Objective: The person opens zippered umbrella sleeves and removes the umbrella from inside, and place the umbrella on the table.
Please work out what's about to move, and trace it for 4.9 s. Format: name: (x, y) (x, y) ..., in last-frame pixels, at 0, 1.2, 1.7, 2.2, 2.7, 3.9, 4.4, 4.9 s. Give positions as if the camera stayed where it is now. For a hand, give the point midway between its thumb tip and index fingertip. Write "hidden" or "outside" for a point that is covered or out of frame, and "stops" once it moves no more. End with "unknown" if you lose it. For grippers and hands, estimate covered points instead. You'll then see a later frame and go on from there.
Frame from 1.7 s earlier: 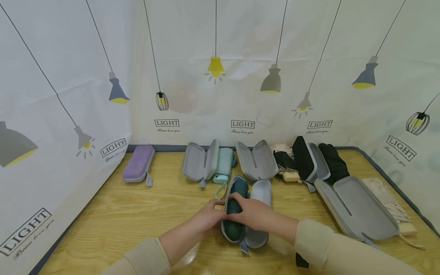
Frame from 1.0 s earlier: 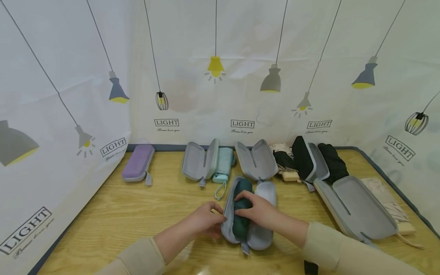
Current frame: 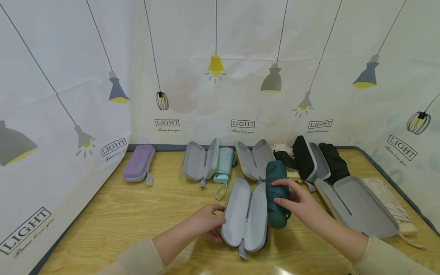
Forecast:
dark green folded umbrella: (277, 194) (265, 213) (260, 212) (243, 216) (228, 217) (200, 221) (186, 219) (184, 215)
dark green zip case with grey lining: (245, 215) (236, 212) (231, 212) (214, 211) (196, 212) (156, 214) (142, 205) (147, 195)
left hand: (226, 211) (217, 207) (214, 206) (199, 206) (180, 207) (136, 207) (125, 201) (132, 192)
right hand: (269, 189) (262, 202) (258, 211) (239, 215) (223, 219) (195, 234) (187, 233) (183, 227)

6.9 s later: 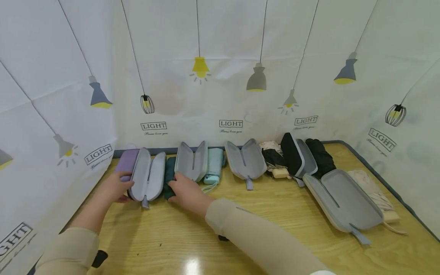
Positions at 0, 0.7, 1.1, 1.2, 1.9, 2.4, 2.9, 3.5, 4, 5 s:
dark green folded umbrella: (170, 178) (168, 168) stops
purple zip case: (126, 165) (126, 165) (126, 165) (127, 166) (127, 166) (127, 167) (121, 172) (114, 183) (112, 188) (105, 202)
left hand: (137, 176) (139, 169) (134, 167) (132, 168) (129, 171) (126, 174) (124, 180) (115, 192) (116, 195) (112, 201)
right hand: (172, 191) (174, 184) (172, 186) (172, 187) (197, 203) (206, 201) (208, 202) (208, 203) (205, 204) (202, 207)

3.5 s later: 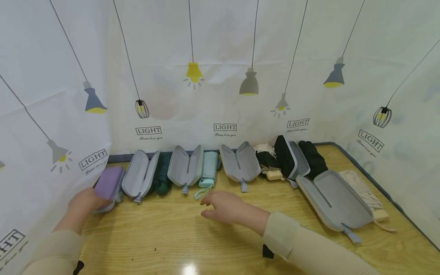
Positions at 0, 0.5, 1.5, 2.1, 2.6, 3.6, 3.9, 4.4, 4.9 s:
purple zip case: (108, 187) (107, 192) (99, 206) (100, 221) (104, 222) (113, 225) (129, 225) (150, 225) (173, 223)
left hand: (110, 196) (110, 200) (107, 205) (110, 210) unknown
right hand: (202, 206) (199, 207) (197, 210) (192, 214) (190, 218) (184, 213) (186, 213) (182, 215) (195, 210)

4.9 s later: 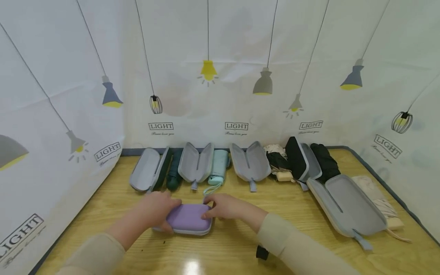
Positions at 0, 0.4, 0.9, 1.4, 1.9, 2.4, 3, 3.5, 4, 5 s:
purple zip case: (183, 218) (199, 217) (222, 213) (236, 209) (237, 209) (236, 209) (236, 209) (238, 212) (237, 209) (234, 207)
left hand: (179, 214) (195, 215) (215, 211) (229, 207) stops
right hand: (204, 207) (219, 206) (238, 201) (251, 197) (254, 195) (258, 198) (254, 191) (256, 194) (265, 200) (253, 218)

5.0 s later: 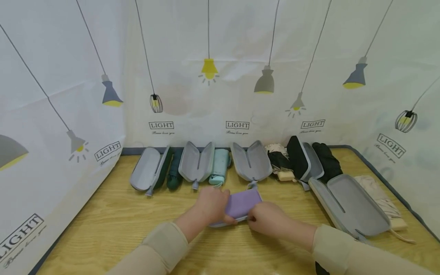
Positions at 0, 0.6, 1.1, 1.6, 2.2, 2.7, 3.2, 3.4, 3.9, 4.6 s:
purple zip case: (235, 207) (230, 210) (224, 211) (230, 211) (240, 209) (245, 212) (246, 217) (244, 217) (236, 211) (231, 206)
left hand: (229, 207) (218, 212) (218, 203) (228, 204) (232, 207) (246, 199) (238, 200) (232, 205) (224, 205) (223, 204)
right hand: (254, 218) (247, 219) (242, 212) (248, 214) (258, 230) (267, 227) (274, 214) (271, 212) (268, 205) (260, 211)

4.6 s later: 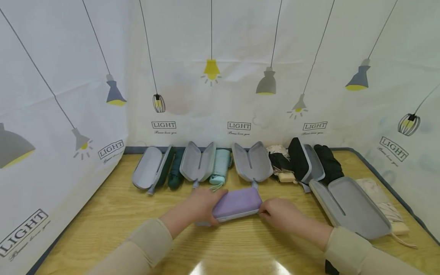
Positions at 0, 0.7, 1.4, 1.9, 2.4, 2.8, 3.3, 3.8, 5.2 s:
purple zip case: (231, 206) (228, 212) (234, 211) (234, 210) (230, 211) (230, 209) (234, 208) (240, 207) (245, 210)
left hand: (223, 204) (218, 212) (226, 213) (225, 213) (223, 200) (225, 196) (227, 197) (226, 199) (228, 213)
right hand: (260, 212) (251, 209) (243, 219) (240, 215) (236, 207) (235, 199) (235, 196) (241, 197) (253, 197)

